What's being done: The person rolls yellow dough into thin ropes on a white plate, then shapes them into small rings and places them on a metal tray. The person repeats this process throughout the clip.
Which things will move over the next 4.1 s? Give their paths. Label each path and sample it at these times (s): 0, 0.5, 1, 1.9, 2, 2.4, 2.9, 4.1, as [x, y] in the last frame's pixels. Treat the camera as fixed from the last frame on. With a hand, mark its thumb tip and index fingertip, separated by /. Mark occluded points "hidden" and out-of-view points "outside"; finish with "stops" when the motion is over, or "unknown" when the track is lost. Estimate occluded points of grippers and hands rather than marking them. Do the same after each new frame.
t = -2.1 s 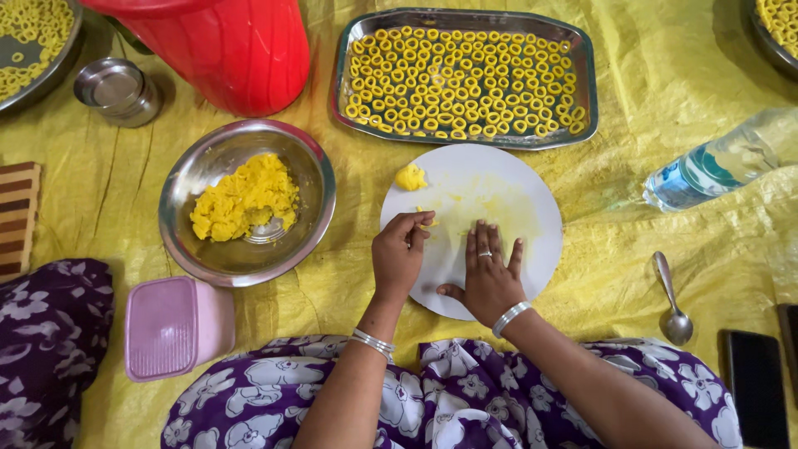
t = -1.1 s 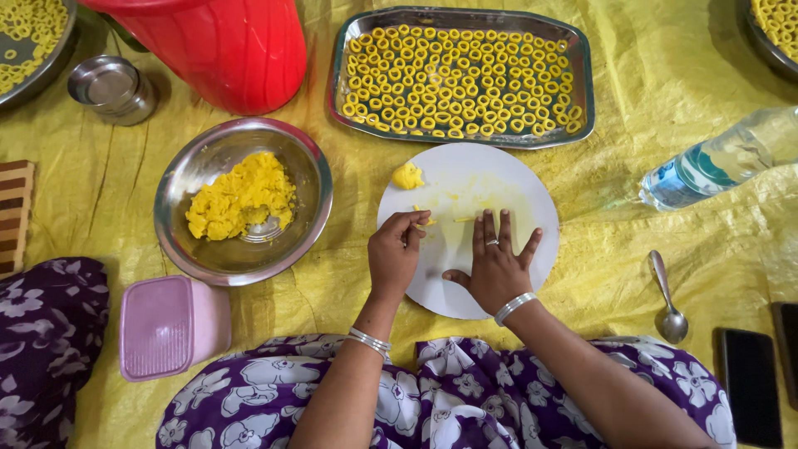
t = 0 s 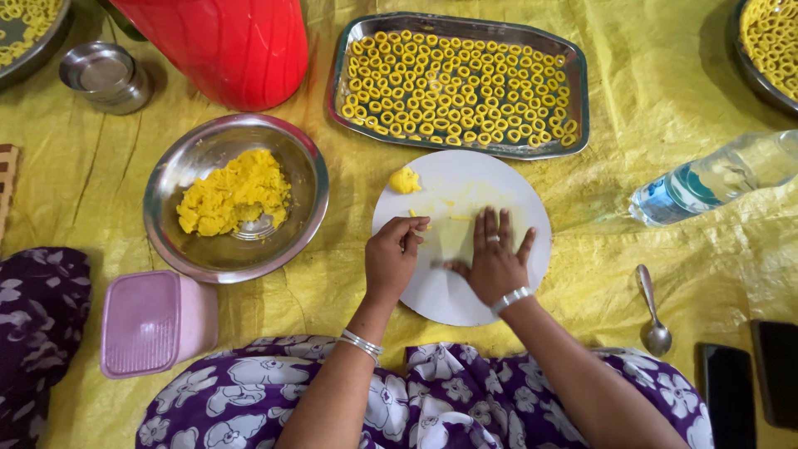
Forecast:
thin yellow dough rope: [464, 218] [461, 241] [461, 243] [456, 237] [455, 239] [449, 241] [452, 250] [454, 257]
thick yellow dough roll: [421, 227] [404, 228] stops
left hand: [412, 232]/[425, 218] [435, 247]/[447, 233] [463, 262]/[469, 266] [445, 235]/[446, 228] [443, 234]/[445, 228] [438, 231]/[445, 235] [445, 241]/[449, 242] [443, 236]/[444, 225]
right hand: [445, 262]/[485, 212] [485, 247]/[488, 232] [478, 250]/[480, 247] [467, 230]/[462, 224] [467, 230]/[458, 226] [460, 240]/[455, 226] [461, 244]/[453, 211] [458, 261]/[452, 247]

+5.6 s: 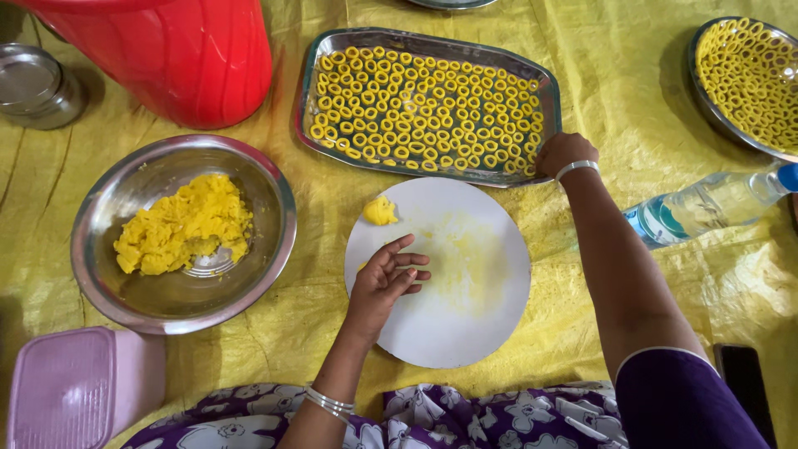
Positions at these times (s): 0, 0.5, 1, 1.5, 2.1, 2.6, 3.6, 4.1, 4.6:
thick yellow dough roll: [363, 266] [363, 266] [379, 272] [395, 277] [399, 284] [417, 291] [388, 278] stops
left hand: [414, 271]/[412, 238] [365, 255]/[361, 238] [389, 289]/[387, 270] [377, 285]/[386, 271] [379, 288]/[391, 273] [412, 286]/[414, 272] [378, 280]/[383, 268] stops
right hand: [536, 168]/[544, 158] [513, 183]/[509, 187] [399, 261]/[411, 262] [405, 289]/[407, 256] [418, 248]/[422, 249] [440, 308]/[439, 289] [417, 259]/[419, 247] [443, 274]/[446, 272] [411, 253]/[415, 246]

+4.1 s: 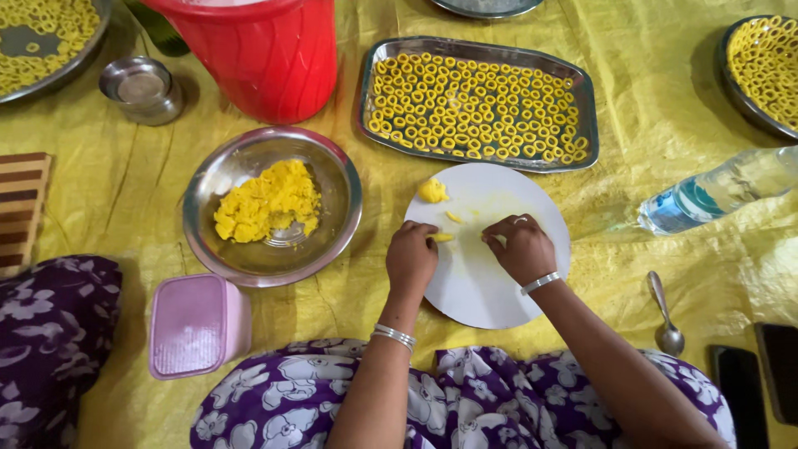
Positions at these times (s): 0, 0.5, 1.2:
right hand: [486, 240]/[488, 238] [456, 223]/[459, 217] [451, 273]/[483, 220]

